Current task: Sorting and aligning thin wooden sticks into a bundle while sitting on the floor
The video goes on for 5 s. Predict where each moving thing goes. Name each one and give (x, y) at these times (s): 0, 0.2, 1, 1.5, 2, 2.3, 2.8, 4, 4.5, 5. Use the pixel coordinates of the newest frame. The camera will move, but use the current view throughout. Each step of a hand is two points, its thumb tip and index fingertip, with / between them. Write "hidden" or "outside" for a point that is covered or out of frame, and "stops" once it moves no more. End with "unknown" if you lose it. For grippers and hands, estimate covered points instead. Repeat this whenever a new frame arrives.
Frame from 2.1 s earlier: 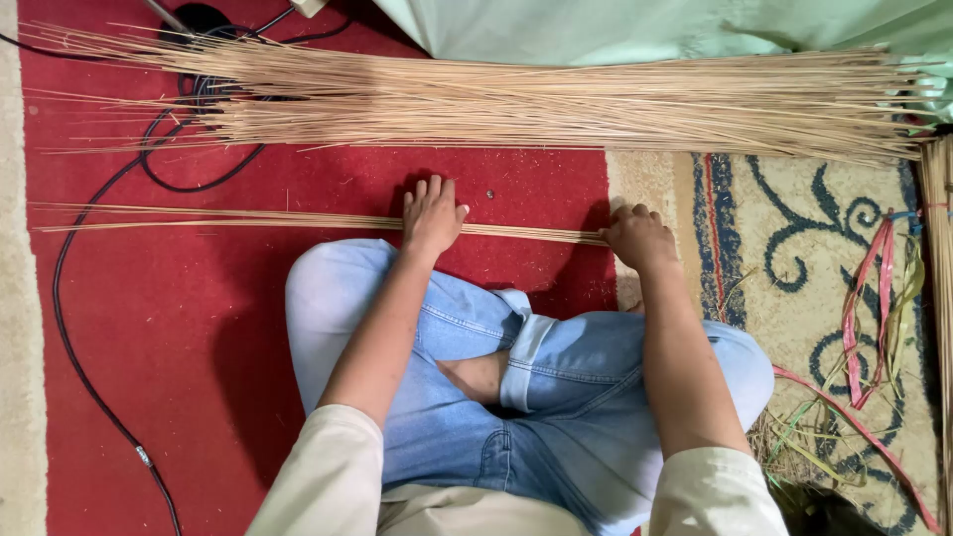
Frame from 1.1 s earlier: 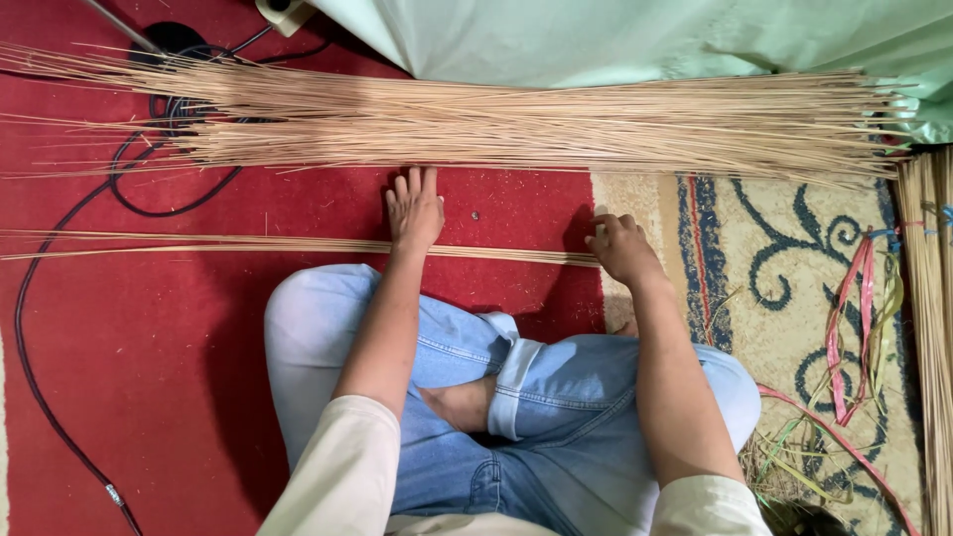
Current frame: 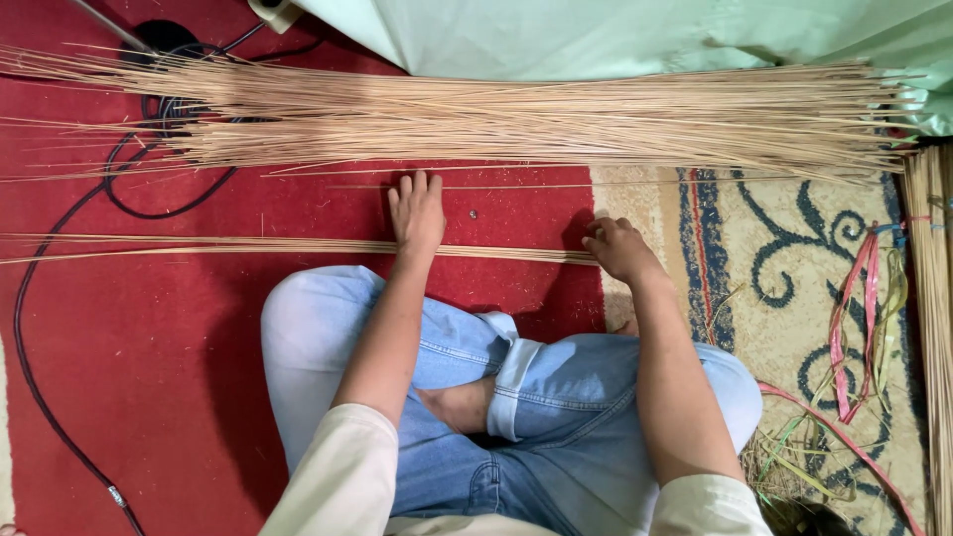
single thin wooden stick: (596, 185) (598, 184) (425, 273) (316, 328) (386, 297) (452, 279) (498, 305) (628, 314) (542, 291) (497, 305)
left hand: (432, 208)/(436, 186) (430, 210)/(435, 185) (342, 294)/(341, 299) (402, 327)/(395, 336) (376, 312)/(365, 319) (377, 309)/(371, 321) (409, 319)/(398, 328) (386, 304)/(369, 315) (374, 302)/(362, 319) (413, 312)/(395, 320)
right hand: (586, 242)/(590, 229) (586, 236)/(596, 210) (618, 285)/(618, 274) (601, 319)/(607, 316) (635, 292)/(637, 295) (651, 285)/(658, 285) (586, 301)/(594, 302) (607, 300)/(611, 298) (615, 297)/(620, 297) (595, 305)/(598, 302)

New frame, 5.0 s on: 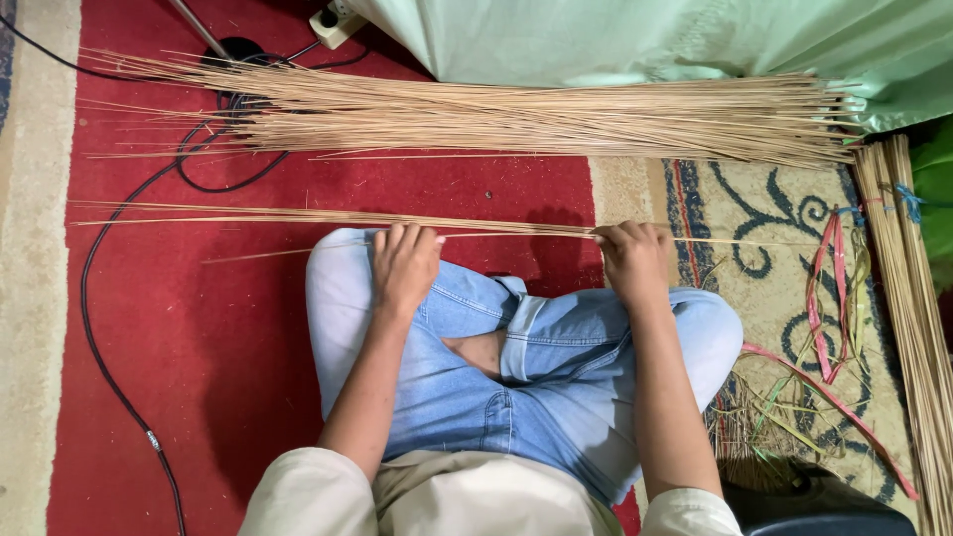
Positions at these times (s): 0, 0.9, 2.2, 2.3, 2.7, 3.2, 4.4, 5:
single thin wooden stick: (514, 234) (380, 243) (516, 245) (531, 226) (534, 241) (445, 217) hidden hidden
left hand: (444, 238)/(429, 244) (439, 233)/(426, 242) (454, 245)/(442, 252) (438, 231)/(426, 239) (453, 242)/(442, 247) (421, 219)/(414, 223) (445, 216)/(444, 206) (451, 223)/(445, 209)
right hand: (596, 237)/(598, 235) (593, 241)/(600, 242) (577, 249)/(580, 250) (597, 237)/(599, 240) (586, 247)/(591, 243) (612, 229)/(619, 227) (584, 236)/(585, 218) (582, 237)/(579, 230)

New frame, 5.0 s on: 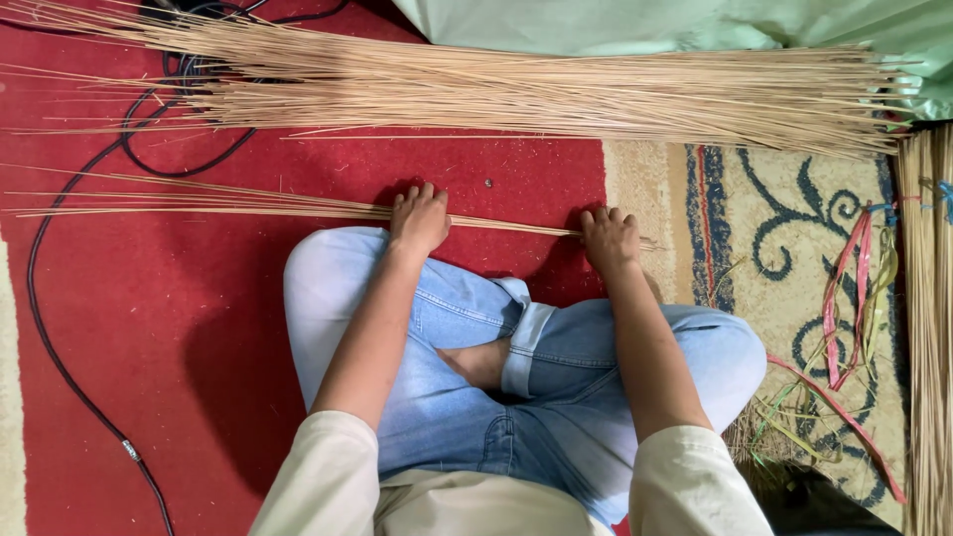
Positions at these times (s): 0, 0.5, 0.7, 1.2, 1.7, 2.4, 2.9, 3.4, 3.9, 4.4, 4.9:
small bundle of thin wooden sticks: (335, 207) (335, 209) (339, 207) (324, 234) (332, 256) (329, 246) (328, 251) (339, 239) stops
left hand: (450, 220)/(443, 203) (446, 225)/(442, 201) (443, 225)/(437, 201) (415, 208)/(396, 226) (407, 226)/(389, 248) (418, 228)/(400, 240) (409, 220)/(392, 237) (439, 243)/(413, 240) stops
right hand: (593, 235)/(590, 227) (594, 231)/(589, 229) (598, 230)/(597, 222) (672, 235)/(684, 226) (733, 233)/(718, 202) (698, 215)/(679, 201) (702, 215)/(690, 197) (710, 217)/(708, 198) (723, 214)/(711, 189) (738, 210)/(714, 190) (716, 210)/(693, 189)

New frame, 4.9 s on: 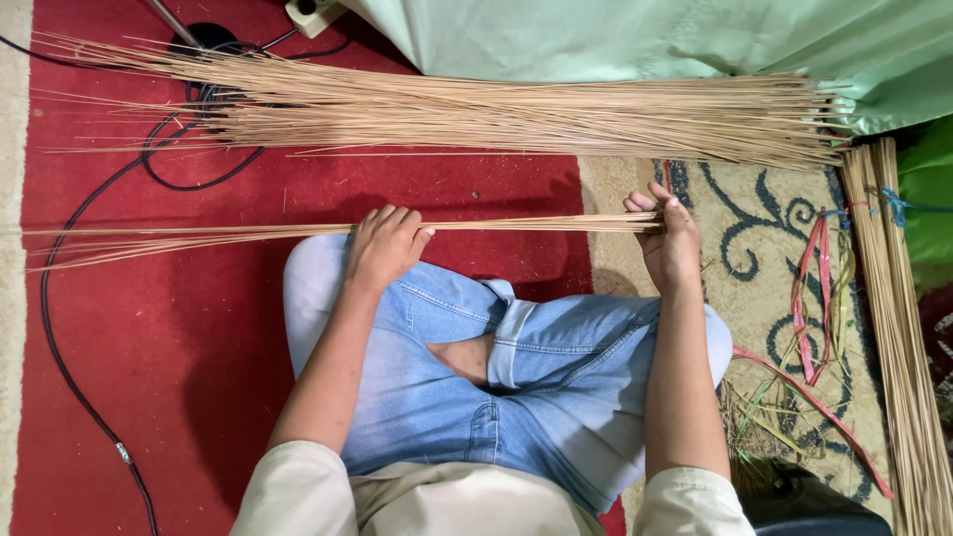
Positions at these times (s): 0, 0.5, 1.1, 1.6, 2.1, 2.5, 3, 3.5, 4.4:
right hand: (675, 200)/(654, 185) (673, 212)/(677, 183) (675, 204)/(666, 181) (660, 209)/(663, 178) (671, 203)/(663, 182) (678, 203)/(664, 182) (665, 206)/(658, 193) (652, 209)/(660, 191) (697, 199)/(639, 192)

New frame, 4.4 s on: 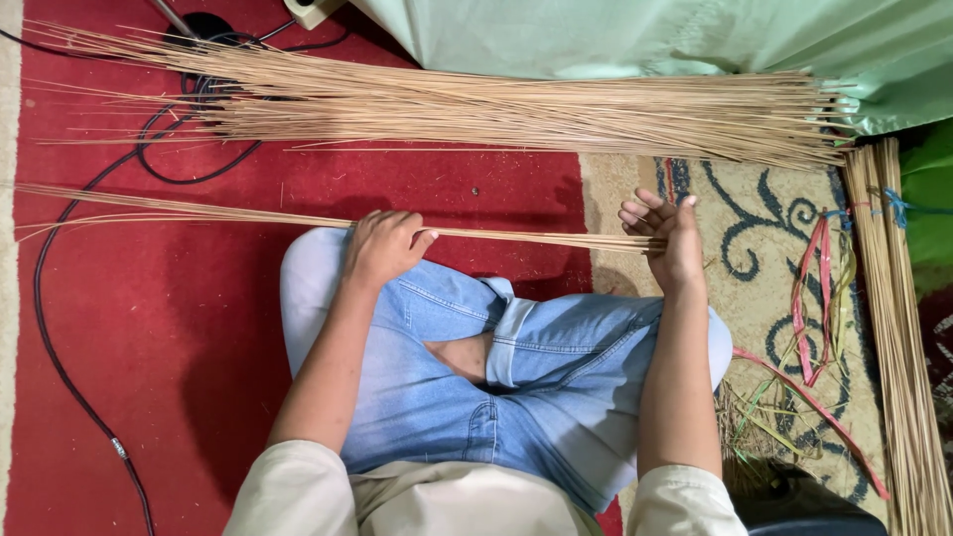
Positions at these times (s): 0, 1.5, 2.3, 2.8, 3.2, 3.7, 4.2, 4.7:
left hand: (433, 237)/(412, 235) (446, 234)/(437, 233) (454, 241)/(434, 241) (450, 237)/(433, 237) (442, 230)/(435, 228) (444, 232)/(436, 234) (440, 234)/(431, 237) (440, 238)/(428, 245)
right hand: (700, 199)/(641, 191) (686, 203)/(663, 196) (670, 208)/(682, 192) (668, 207)/(673, 187) (680, 199)/(657, 187) (730, 203)/(679, 182) (712, 198)/(647, 183) (679, 196)/(631, 191)

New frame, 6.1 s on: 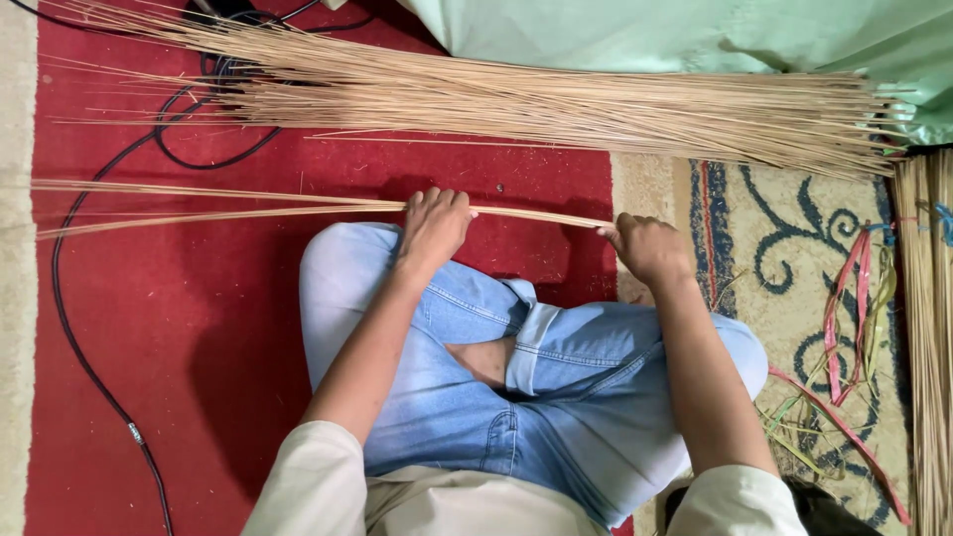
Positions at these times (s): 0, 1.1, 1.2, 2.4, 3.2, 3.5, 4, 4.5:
small bundle of thin wooden sticks: (350, 205) (397, 208) (400, 206) (386, 212) stops
single thin wooden stick: hidden hidden hidden (555, 156) (446, 306) (393, 313) (560, 344) (682, 367)
left hand: (473, 212)/(459, 213) (483, 215)/(472, 209) (481, 212)/(476, 206) (468, 170)/(472, 157) (466, 307)/(459, 317) (442, 313)/(426, 324) (463, 340)/(460, 346) (499, 363)/(497, 366)
right hand: (608, 229)/(628, 235) (619, 242)/(629, 232) (620, 240)/(629, 231) (622, 195)/(638, 155) (614, 299)/(608, 288) (639, 328)/(634, 318) (600, 353)/(605, 358) (587, 361)/(585, 357)

